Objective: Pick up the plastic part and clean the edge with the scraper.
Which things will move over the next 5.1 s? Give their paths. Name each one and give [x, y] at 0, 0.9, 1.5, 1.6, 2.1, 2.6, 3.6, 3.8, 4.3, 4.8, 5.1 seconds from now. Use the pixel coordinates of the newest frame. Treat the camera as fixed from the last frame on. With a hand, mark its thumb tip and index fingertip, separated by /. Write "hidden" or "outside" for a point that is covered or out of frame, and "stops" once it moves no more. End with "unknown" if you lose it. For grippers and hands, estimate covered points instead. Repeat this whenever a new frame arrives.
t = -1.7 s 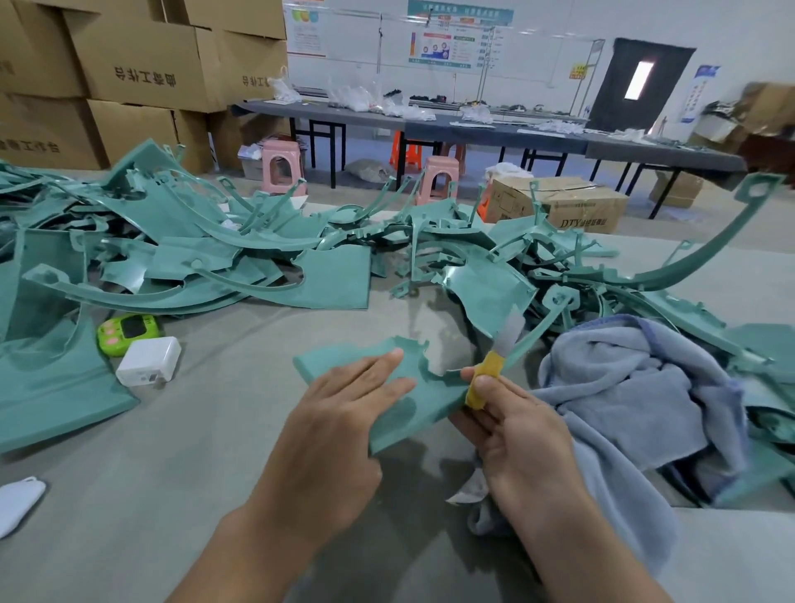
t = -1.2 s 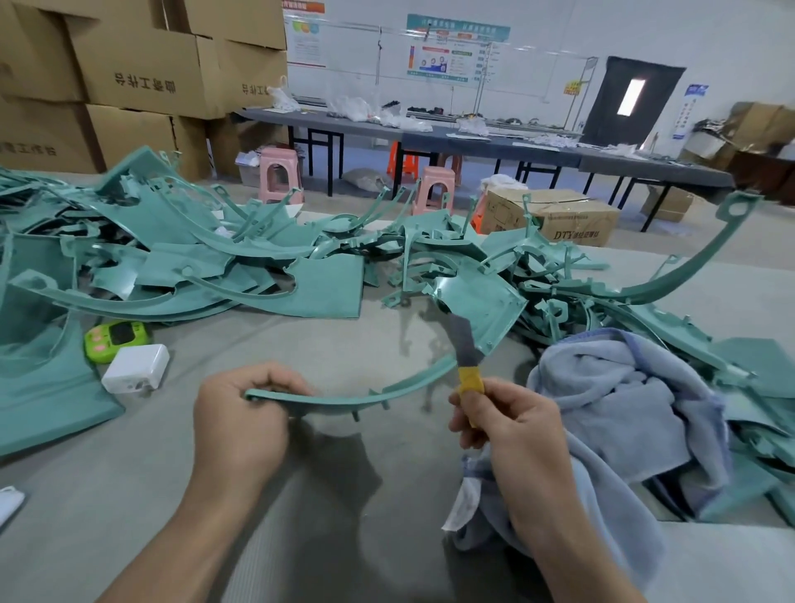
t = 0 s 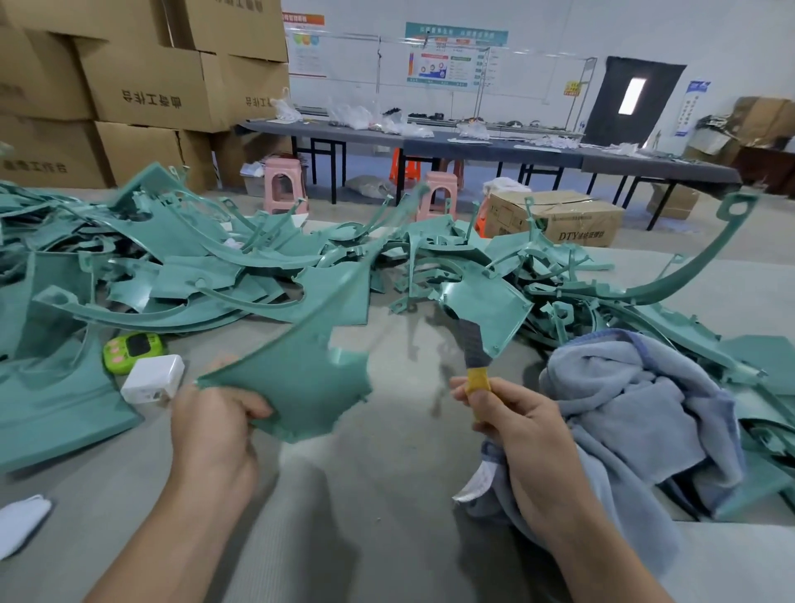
teal curved plastic part: [304, 373] [334, 424] [327, 414] [329, 419] [356, 442] [376, 455] [384, 430] [384, 427] [345, 397] [357, 407] [357, 411]
yellow-handled scraper blade: [476, 367] [481, 365] [459, 376] [461, 374] [417, 401] [431, 418] [425, 388] [435, 395] [408, 426] [416, 415] [418, 414]
left hand: [265, 414]/[270, 374] [330, 386]/[351, 415] [315, 386]/[334, 410] [311, 376]/[331, 395] [334, 366]/[349, 413] [350, 371]/[371, 398] [348, 373]/[356, 421] [338, 369]/[349, 414] [305, 359]/[334, 391] [326, 366]/[346, 409] [325, 370]/[346, 413]
right hand: [468, 386]/[454, 393] [480, 385]/[464, 394] [462, 391]/[445, 398] [461, 393]/[443, 400] [414, 415]/[398, 416] [418, 442]/[406, 447] [420, 445]/[408, 461] [422, 446]/[413, 456] [400, 457]/[385, 456] [407, 446]/[392, 450] [408, 438]/[393, 445]

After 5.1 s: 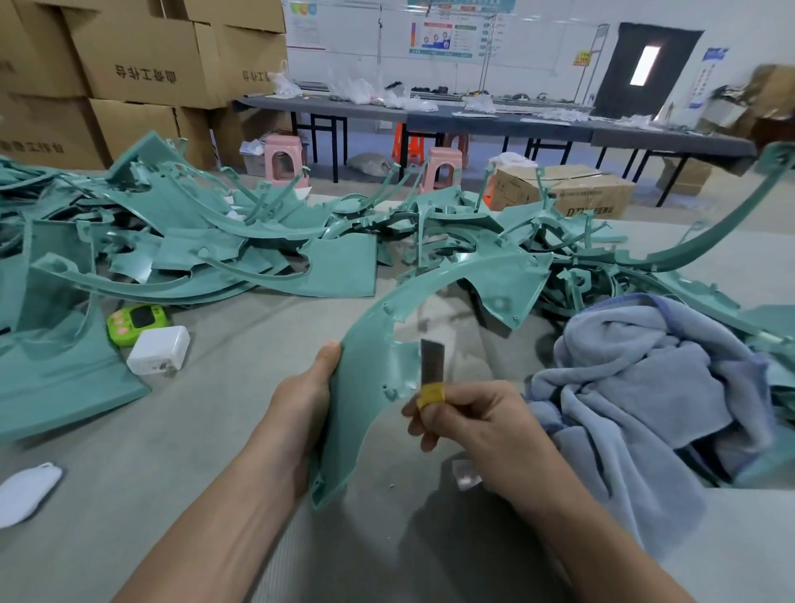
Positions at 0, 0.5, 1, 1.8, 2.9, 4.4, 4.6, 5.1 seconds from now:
teal curved plastic part: [366, 379] [364, 383] [355, 383] [362, 381] [370, 357] [355, 359] [339, 338] [370, 341]
yellow-handled scraper blade: [431, 379] [434, 391] [448, 371] [499, 340] [467, 354] [452, 372] [447, 379] [436, 372]
left hand: [333, 338]/[355, 382] [330, 337]/[351, 380] [307, 334]/[325, 367] [342, 352]/[344, 345] [360, 375]/[350, 388] [310, 339]/[331, 330] [295, 333]/[305, 324] [341, 345]/[347, 341]
right hand: [421, 404]/[406, 411] [420, 415]/[405, 421] [412, 404]/[401, 408] [463, 376]/[450, 378] [465, 380]/[461, 410] [451, 387]/[436, 383] [452, 391]/[437, 384] [442, 393]/[433, 415]

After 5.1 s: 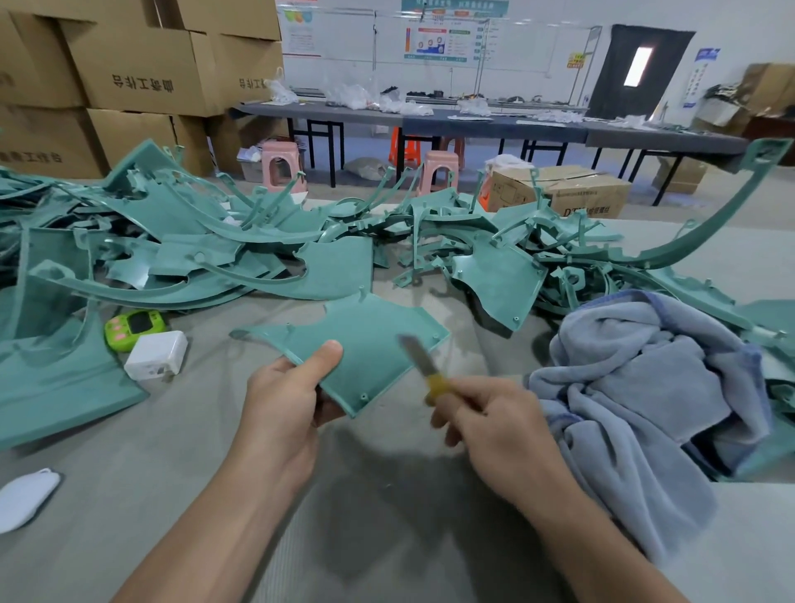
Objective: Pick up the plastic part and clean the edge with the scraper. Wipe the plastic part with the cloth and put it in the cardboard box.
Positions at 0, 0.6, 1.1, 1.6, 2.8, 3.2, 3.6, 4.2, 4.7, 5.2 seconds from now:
teal curved plastic part: [366, 342] [360, 337] [367, 341] [370, 363] [343, 334] [380, 338] [383, 328] [412, 387] [395, 387] [401, 384]
yellow-handled scraper blade: [429, 370] [469, 353] [475, 346] [481, 358] [432, 405] [432, 405] hidden hidden hidden hidden
blue-grey cloth: [646, 388] [646, 388] [646, 388] [646, 388] [653, 368] [610, 357] [602, 372] [617, 371] [639, 373] [652, 377]
left hand: [337, 346]/[343, 342] [327, 344]/[332, 336] [333, 349]/[335, 341] [338, 360]/[344, 349] [362, 375]/[371, 347] [419, 394]/[420, 354] [400, 401]/[414, 360] [387, 461]/[442, 388] [367, 398]/[394, 367] [377, 376]/[382, 352]
right hand: [439, 393]/[430, 415] [468, 373]/[453, 384] [473, 366]/[463, 391] [472, 366]/[460, 396] [517, 434]/[548, 428] [458, 366]/[443, 363] [378, 398]/[368, 332] [492, 316]/[481, 332] [527, 311]/[532, 306] [522, 329]/[515, 347]

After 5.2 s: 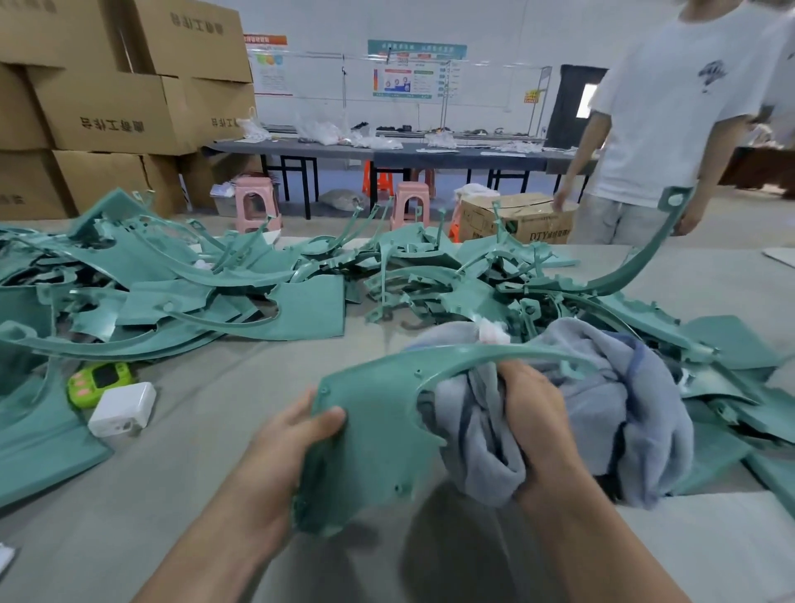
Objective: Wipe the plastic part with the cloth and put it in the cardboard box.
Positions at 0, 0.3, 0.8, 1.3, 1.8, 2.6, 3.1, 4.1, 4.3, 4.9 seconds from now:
teal curved plastic part: [373, 423] [381, 441] [333, 486] [321, 494] [286, 418] [364, 503] [353, 523] [357, 547] [350, 532] [364, 539]
blue-grey cloth: [596, 404] [571, 402] [543, 411] [550, 417] [545, 420] [573, 413] [579, 418] [564, 421] [566, 423] [577, 417]
left hand: [348, 417]/[353, 391] [367, 397]/[398, 388] [310, 388]/[374, 399] [308, 383]/[361, 390] [265, 363]/[338, 384] [359, 409]/[385, 424] [375, 450]/[376, 456] [378, 474]/[382, 478] [371, 461]/[375, 464] [381, 477]/[384, 482]
right hand: [483, 362]/[477, 380] [457, 345]/[428, 371] [352, 458]/[330, 421] [334, 470]/[321, 403] [328, 474]/[324, 410] [436, 384]/[451, 413] [413, 412]/[428, 423] [443, 375]/[445, 397] [405, 426]/[432, 448] [444, 374]/[451, 401]

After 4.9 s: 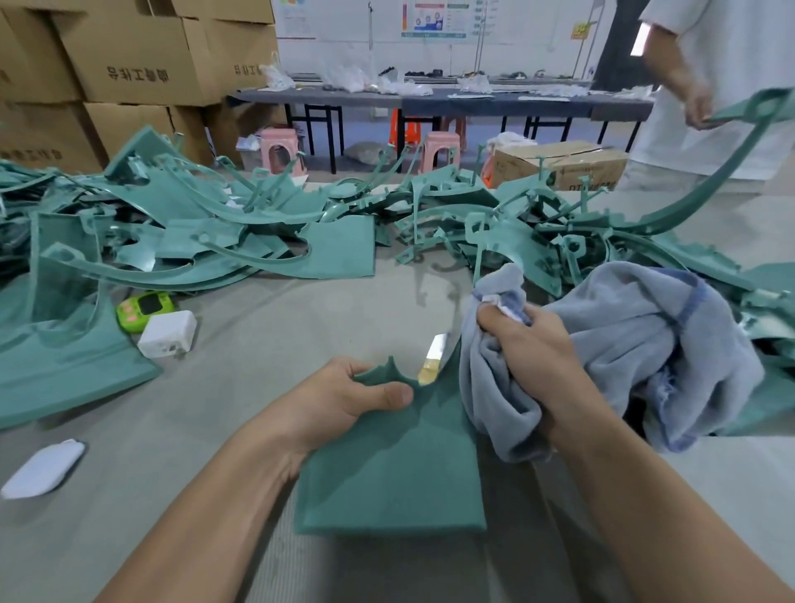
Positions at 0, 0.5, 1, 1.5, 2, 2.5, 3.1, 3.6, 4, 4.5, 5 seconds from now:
teal curved plastic part: [397, 454] [376, 379] [420, 323] [385, 339] [416, 307] [364, 340] [390, 346] [392, 309] [763, 527] hidden hidden
left hand: [414, 398]/[417, 405] [358, 334]/[366, 346] [366, 318]/[398, 303] [342, 311]/[363, 305] [372, 317]/[334, 280] [352, 334]/[351, 289] [358, 318]/[381, 320] [368, 287]/[392, 281] [608, 417]/[563, 331] unknown
right hand: [480, 305]/[487, 331] [482, 311]/[486, 255] [391, 377]/[376, 322] [453, 321]/[458, 281] [428, 327]/[422, 306] [353, 428]/[359, 311] [412, 354]/[398, 338] [396, 435]/[411, 282] [674, 519]/[631, 440] unknown

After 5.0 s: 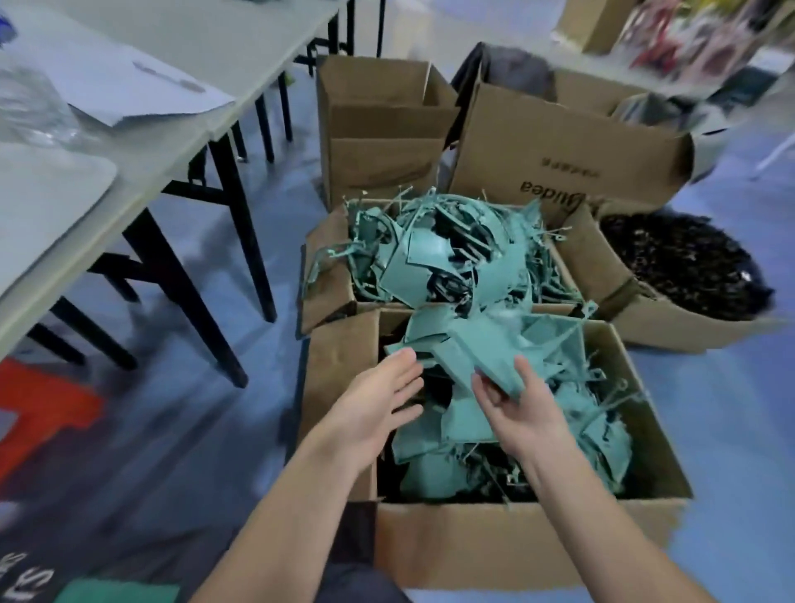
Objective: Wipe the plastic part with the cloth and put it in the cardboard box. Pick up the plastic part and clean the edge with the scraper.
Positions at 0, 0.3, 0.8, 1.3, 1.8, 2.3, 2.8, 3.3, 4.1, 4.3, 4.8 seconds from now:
teal curved plastic part: [484, 348] [522, 358] hidden hidden hidden hidden hidden hidden hidden hidden hidden
left hand: [413, 353]/[409, 352] [358, 356]/[361, 339] outside unknown
right hand: [505, 361]/[484, 368] [386, 410]/[373, 411] outside unknown

